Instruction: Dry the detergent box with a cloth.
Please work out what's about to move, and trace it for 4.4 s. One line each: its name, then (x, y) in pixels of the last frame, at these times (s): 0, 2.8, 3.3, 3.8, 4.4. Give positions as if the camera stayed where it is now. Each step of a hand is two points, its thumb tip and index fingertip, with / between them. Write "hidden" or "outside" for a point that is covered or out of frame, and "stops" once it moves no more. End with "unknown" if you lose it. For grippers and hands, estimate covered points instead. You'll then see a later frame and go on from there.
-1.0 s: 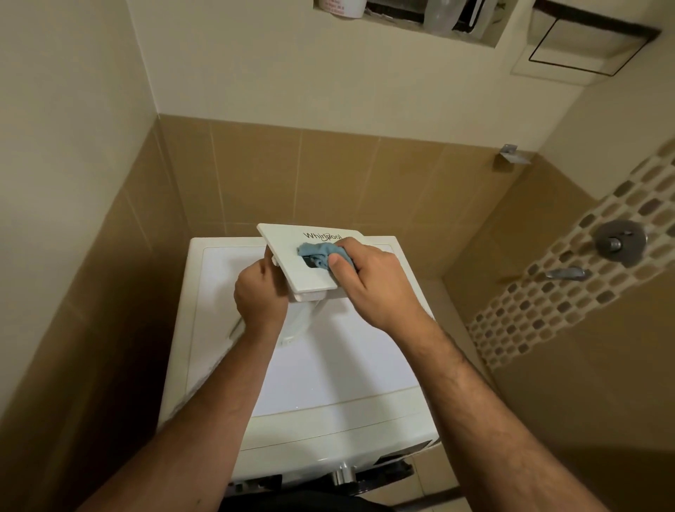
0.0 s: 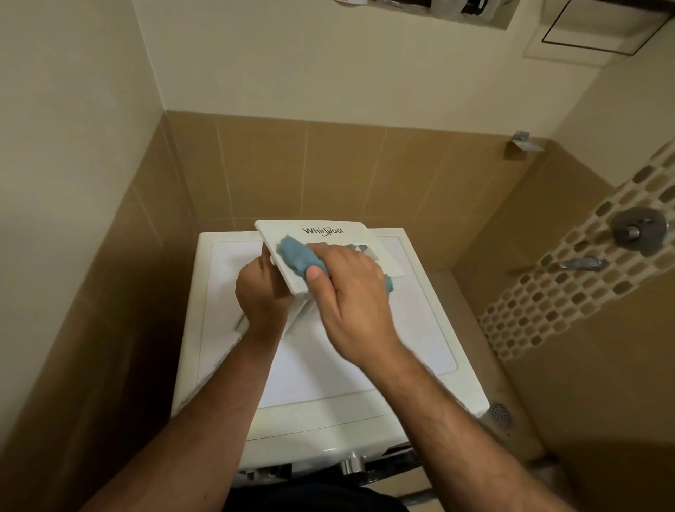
white detergent drawer: (306, 270) hidden (319, 303) (334, 294) (327, 301)
blue cloth: (306, 260) (369, 275) (369, 267) (385, 303) (400, 295)
right hand: (314, 260)/(305, 252) (286, 273)/(269, 250) (306, 249)/(299, 220) (387, 254)/(376, 259) (376, 279)/(377, 258)

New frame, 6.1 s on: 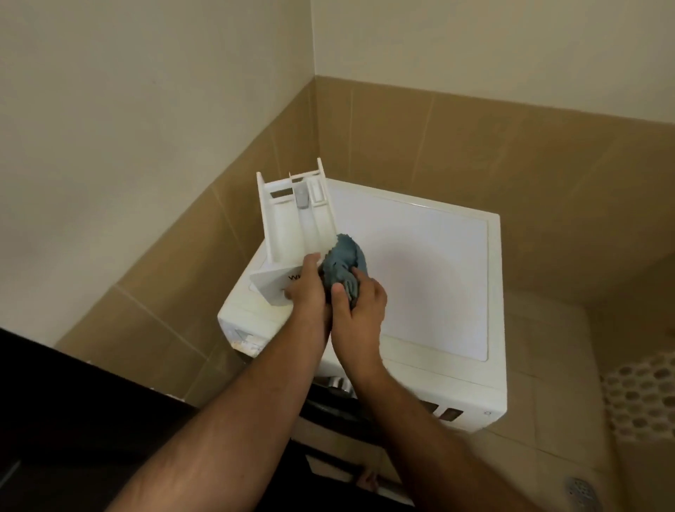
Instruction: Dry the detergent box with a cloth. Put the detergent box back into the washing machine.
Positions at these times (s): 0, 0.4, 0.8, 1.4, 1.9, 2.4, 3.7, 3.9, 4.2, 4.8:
white detergent drawer: (298, 232) (285, 232) (213, 279) (182, 386) (201, 414) (207, 410) (235, 388) (241, 375) (249, 366) (260, 347)
blue cloth: (344, 266) (328, 307) (287, 383) (253, 461) (283, 368) (298, 360) (297, 373) (294, 375) (297, 380) (296, 381)
left hand: (324, 249)/(321, 268) (303, 271)/(304, 273) (217, 329)/(219, 324) (175, 437)/(168, 424) (190, 472)/(189, 463) (198, 458)/(188, 449) (212, 408)/(227, 409) (227, 385)/(239, 390) (234, 370)/(247, 378) (252, 338)/(260, 347)
right hand: (338, 282)/(346, 268) (313, 290)/(316, 289) (288, 373)/(280, 372) (243, 450)/(255, 441) (269, 378)/(285, 363) (300, 375)/(307, 336) (299, 395)/(301, 328) (298, 398)/(300, 329) (304, 399)/(302, 328) (295, 391)/(304, 331)

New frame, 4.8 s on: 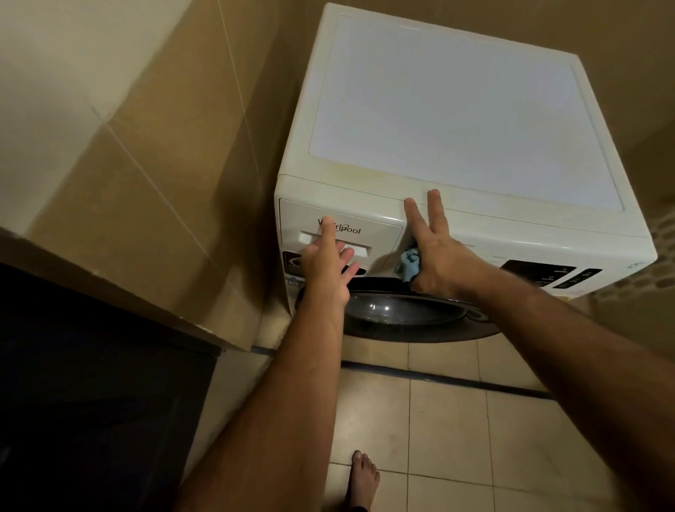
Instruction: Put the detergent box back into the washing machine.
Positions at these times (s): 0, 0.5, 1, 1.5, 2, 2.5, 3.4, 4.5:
white detergent drawer: (340, 232) (344, 233) (344, 239) (337, 255) (329, 292) (329, 289) (338, 232) (333, 224)
blue cloth: (409, 264) (406, 263) (405, 263) (409, 264) (411, 264) (410, 266) (406, 270) (360, 361)
left hand: (329, 221)/(335, 234) (343, 199)/(334, 218) (347, 204)/(322, 227) (293, 257)/(320, 263) (280, 320)/(312, 316) (308, 318)/(315, 314) (324, 227)/(333, 235) (348, 301)/(367, 301)
right hand: (408, 277)/(411, 197) (407, 277)/(411, 197) (408, 279)/(411, 197) (413, 278)/(411, 197) (419, 291)/(407, 199) (422, 289)/(407, 197) (424, 280)/(407, 194) (330, 436)/(343, 309)

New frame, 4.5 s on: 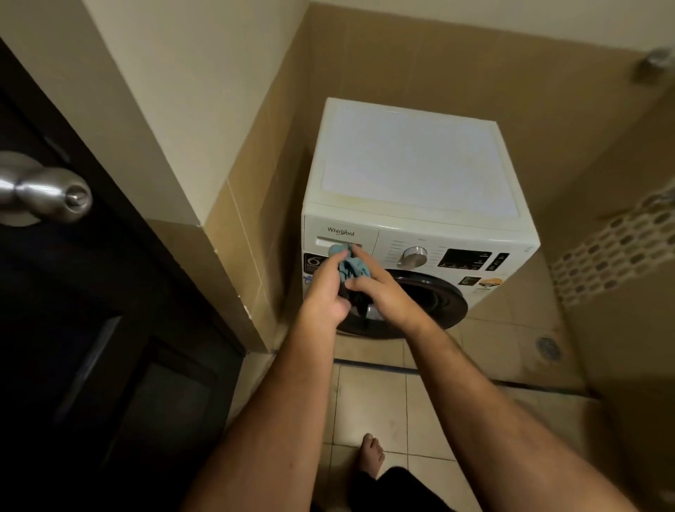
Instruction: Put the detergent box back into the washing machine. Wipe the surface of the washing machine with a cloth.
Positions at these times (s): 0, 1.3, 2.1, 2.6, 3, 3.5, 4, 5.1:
blue cloth: (353, 274) (412, 194) (366, 203) (347, 207) (332, 223) (314, 220) (308, 228) (323, 256)
left hand: (347, 250)/(356, 256) (399, 176)/(416, 177) (366, 202)/(355, 209) (344, 217)/(325, 224) (344, 244)/(336, 245) (339, 241)/(333, 238) (338, 253)/(329, 250) (335, 273)/(329, 269)
right hand: (341, 286)/(345, 251) (408, 174)/(399, 186) (369, 195)/(352, 192) (329, 186)/(318, 175) (338, 237)/(317, 216) (315, 231)/(298, 207) (313, 233)/(295, 219) (344, 259)/(317, 255)

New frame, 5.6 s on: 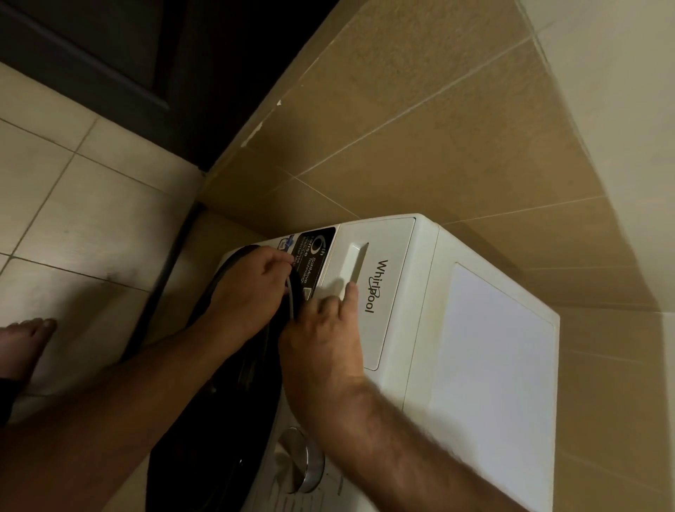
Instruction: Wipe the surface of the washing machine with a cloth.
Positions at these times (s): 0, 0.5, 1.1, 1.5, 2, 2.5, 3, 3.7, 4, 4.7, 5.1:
blue cloth: (331, 267) (333, 285) (389, 264) (430, 248) (470, 286) (473, 304) (474, 263) (512, 313) (498, 299) (535, 315) (543, 303)
left hand: (285, 263)/(299, 263) (293, 252)/(307, 267) (306, 260)/(320, 269) (401, 247)/(420, 262) (457, 253)/(462, 240) (511, 238)/(509, 230) (515, 216)/(503, 221) (528, 301)/(511, 305) (571, 282)/(542, 281) (576, 290)/(544, 291) (558, 305)/(529, 300)
right hand: (290, 348)/(306, 315) (318, 270)/(332, 266) (323, 396)/(317, 398) (432, 238)/(437, 227) (476, 280)/(482, 270) (472, 307)/(476, 290) (463, 260)/(466, 252) (504, 303)/(512, 307) (486, 285)/(487, 278) (536, 308)/(529, 308) (539, 292)/(532, 294)

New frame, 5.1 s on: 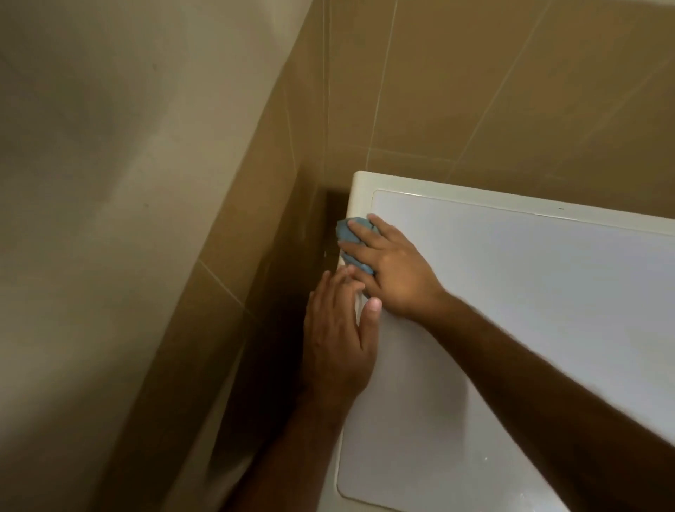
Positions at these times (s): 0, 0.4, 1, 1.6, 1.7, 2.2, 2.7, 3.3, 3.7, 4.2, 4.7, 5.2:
blue cloth: (355, 243) (369, 193) (357, 196) (375, 212) (373, 235) (376, 224) (403, 235) (423, 276) (399, 408) (373, 413) (448, 466) outside
left hand: (371, 296)/(356, 277) (384, 294)/(359, 271) (388, 296)/(359, 275) (388, 299)/(359, 274) (390, 300)/(359, 274) (383, 298)/(357, 272) (376, 296)/(352, 269) (372, 297)/(350, 268) (387, 319)/(373, 295) (366, 474)/(377, 406) (324, 507)/(363, 461) outside
right hand: (345, 265)/(342, 242) (354, 207)/(361, 191) (348, 194)/(350, 188) (362, 229)/(370, 204) (364, 256)/(366, 225) (366, 243)/(373, 228) (385, 251)/(400, 230) (406, 297)/(420, 276) (387, 443)/(394, 387) (329, 479)/(334, 414) (429, 505)/(446, 448) outside

